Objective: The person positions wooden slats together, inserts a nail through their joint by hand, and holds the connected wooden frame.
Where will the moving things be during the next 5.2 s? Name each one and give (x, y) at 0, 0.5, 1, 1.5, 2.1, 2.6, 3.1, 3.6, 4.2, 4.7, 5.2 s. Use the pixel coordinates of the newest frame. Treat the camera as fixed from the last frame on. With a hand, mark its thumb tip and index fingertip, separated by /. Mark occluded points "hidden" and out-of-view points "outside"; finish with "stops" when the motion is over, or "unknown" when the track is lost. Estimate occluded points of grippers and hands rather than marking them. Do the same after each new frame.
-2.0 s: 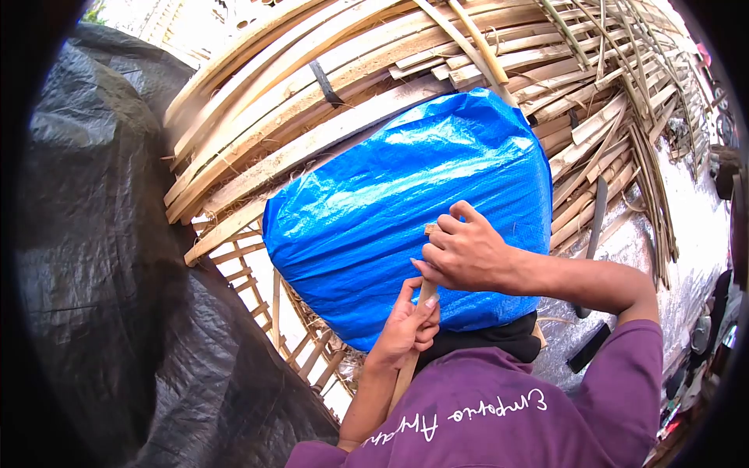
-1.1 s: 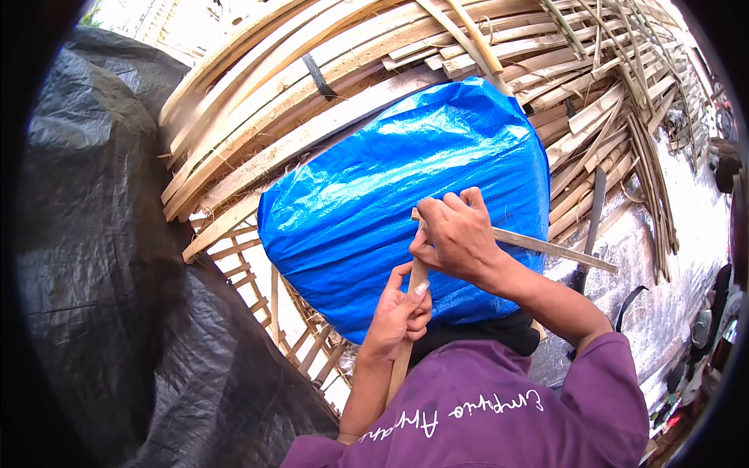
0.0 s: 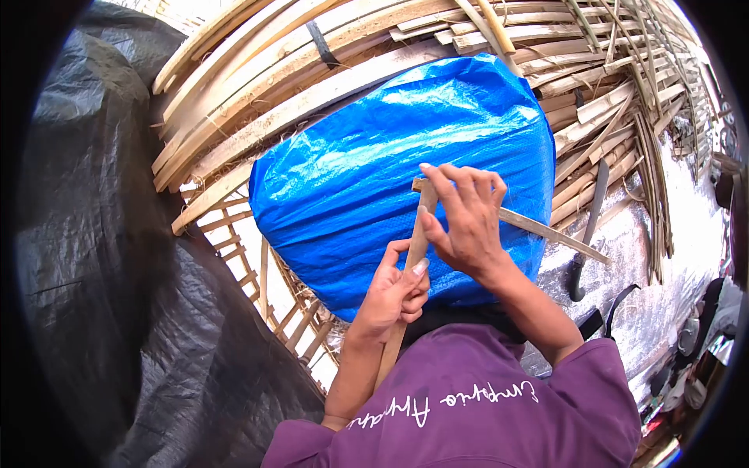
L-shaped frame of two joined wooden slats: (428, 195) (431, 196) (440, 198) (445, 176) outside (451, 104) (474, 118) (461, 121) (440, 140) (403, 137) (394, 136)
left hand: (423, 261)/(421, 249) (423, 267)/(422, 251) (431, 271)/(428, 252) (422, 287)/(419, 245) (364, 189)/(330, 87) (396, 217)/(384, 161) (437, 229)/(417, 175) (434, 234)/(410, 176) (427, 257)/(399, 197) (409, 259)/(374, 196) (406, 260)/(372, 196)
right hand: (426, 211)/(430, 168) (443, 242)/(433, 219) (440, 238)/(441, 228) (444, 250)/(450, 227) (489, 259)/(491, 235) (462, 220)/(457, 199) (478, 155)/(449, 153) (470, 149)/(429, 162) (453, 154)/(417, 198) (440, 145)/(389, 176) (425, 142)/(402, 195)

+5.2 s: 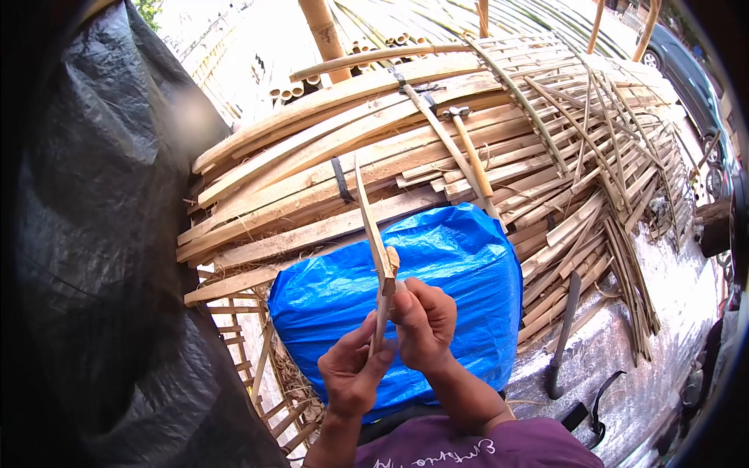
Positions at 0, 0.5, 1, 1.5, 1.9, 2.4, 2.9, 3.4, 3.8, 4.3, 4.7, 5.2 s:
L-shaped frame of two joined wooden slats: (386, 282) (376, 287) (383, 289) (384, 289) (383, 290) (380, 290) (385, 291) (388, 295) (381, 299) (379, 299) (377, 295) (379, 286)
right hand: (399, 289)/(387, 314) (388, 301)/(379, 324) (396, 293)/(386, 318) (400, 299)/(382, 320) (397, 297)/(388, 321) (387, 301)/(380, 321) (395, 308)/(378, 326) (400, 313)/(381, 326) (396, 314)/(374, 327) (390, 301)/(384, 326) (385, 301)/(377, 326) (392, 295)/(371, 313)

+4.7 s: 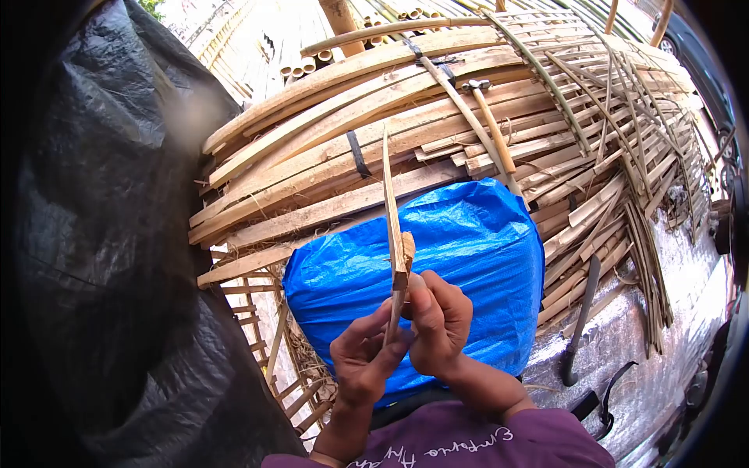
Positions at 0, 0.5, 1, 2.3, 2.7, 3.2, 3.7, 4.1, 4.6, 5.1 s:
L-shaped frame of two joined wooden slats: (400, 276) (403, 267) (412, 266) (442, 266) (423, 275) (436, 281) (426, 285) (430, 283) (435, 280) (419, 284)
left hand: (398, 345)/(382, 302) (405, 342)/(388, 298) (408, 342)/(392, 296) (425, 346)/(410, 299) (417, 344)/(401, 301) (423, 352)/(408, 308) (419, 354)/(403, 310) (421, 355)/(408, 311) (423, 348)/(410, 305) (415, 353)/(401, 309)
right hand: (411, 284)/(401, 311) (420, 278)/(394, 297) (428, 272)/(402, 289) (453, 262)/(427, 286) (430, 255)/(430, 285) (448, 293)/(416, 293) (446, 287)/(409, 294) (449, 281)/(416, 295) (433, 295)/(433, 305) (424, 288)/(425, 302)

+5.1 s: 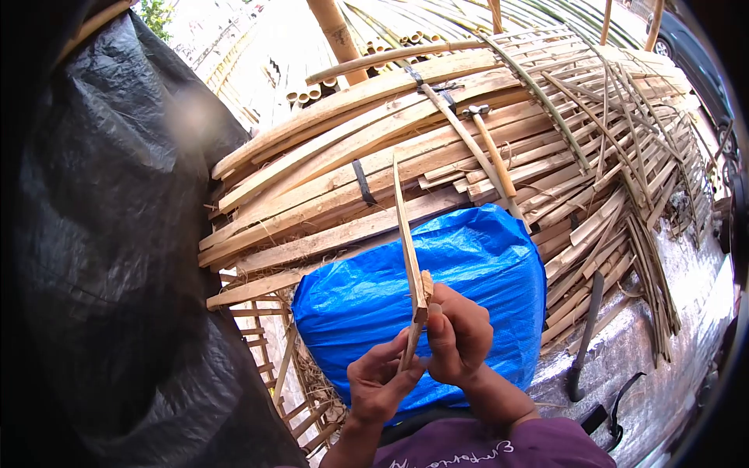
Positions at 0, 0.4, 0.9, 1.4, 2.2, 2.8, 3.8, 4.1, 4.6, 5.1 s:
L-shaped frame of two joined wooden slats: (419, 310) (415, 316) (385, 310) (396, 316) (393, 316) (395, 313) (386, 319) (383, 318) (387, 316) (398, 324)
left hand: (416, 373)/(403, 333) (413, 375)/(401, 337) (398, 375)/(381, 335) (402, 375)/(386, 335) (404, 374)/(386, 336) (404, 370)/(384, 333) (399, 371)/(380, 338) (396, 372)/(379, 340) (399, 374)/(382, 341) (407, 369)/(390, 337)
right hand: (422, 314)/(424, 327) (417, 322)/(427, 335) (406, 318)/(407, 333) (402, 326)/(409, 338) (400, 321)/(412, 339) (404, 319)/(404, 345) (397, 313)/(405, 335) (393, 322)/(400, 345) (399, 313)/(403, 333) (408, 319)/(412, 343)

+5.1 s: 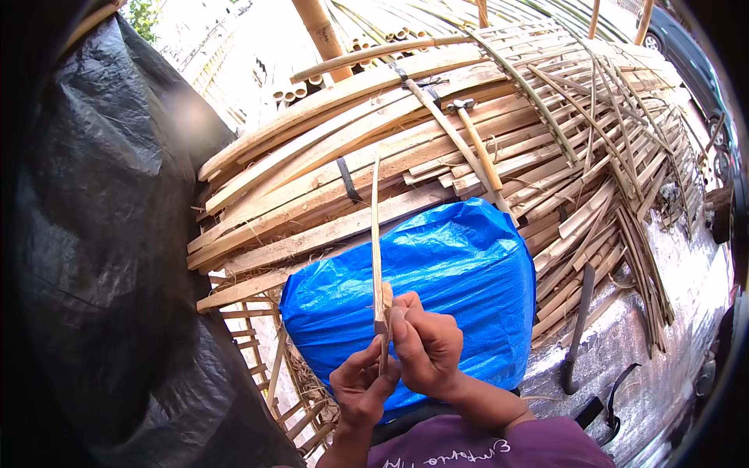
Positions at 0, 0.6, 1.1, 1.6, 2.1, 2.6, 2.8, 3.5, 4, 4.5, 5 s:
L-shaped frame of two joined wooden slats: (382, 322) (387, 317) (385, 310) (379, 308) (390, 314) (398, 317) (396, 318) (407, 313) (412, 311) (401, 309) (408, 313)
right hand: (390, 316)/(395, 341) (391, 311)/(395, 337) (389, 307)/(394, 333) (383, 311)/(388, 337) (394, 317)/(398, 337) (400, 316)/(400, 337) (397, 316)/(401, 336) (398, 315)/(399, 335) (401, 301)/(401, 325) (391, 304)/(393, 326) (399, 312)/(398, 330)

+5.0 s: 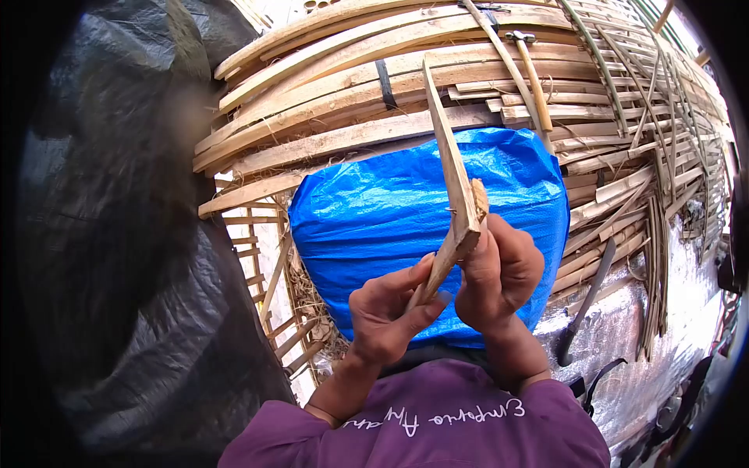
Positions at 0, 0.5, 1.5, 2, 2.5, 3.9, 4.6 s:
L-shaped frame of two joined wooden slats: (467, 233) (447, 226) (395, 171) (399, 177) (392, 181) (389, 163) (388, 167)
left hand: (434, 313)/(426, 260) (426, 313)/(413, 259) (407, 295)/(391, 235) (410, 296)/(396, 239) (411, 295)/(391, 236) (413, 289)/(395, 229) (412, 293)/(401, 235)
right hand: (464, 228)/(457, 253) (455, 216)/(460, 255) (418, 261)/(437, 245) (408, 259)/(429, 256) (415, 248)/(426, 244) (423, 241)/(431, 242) (415, 244)/(433, 248)

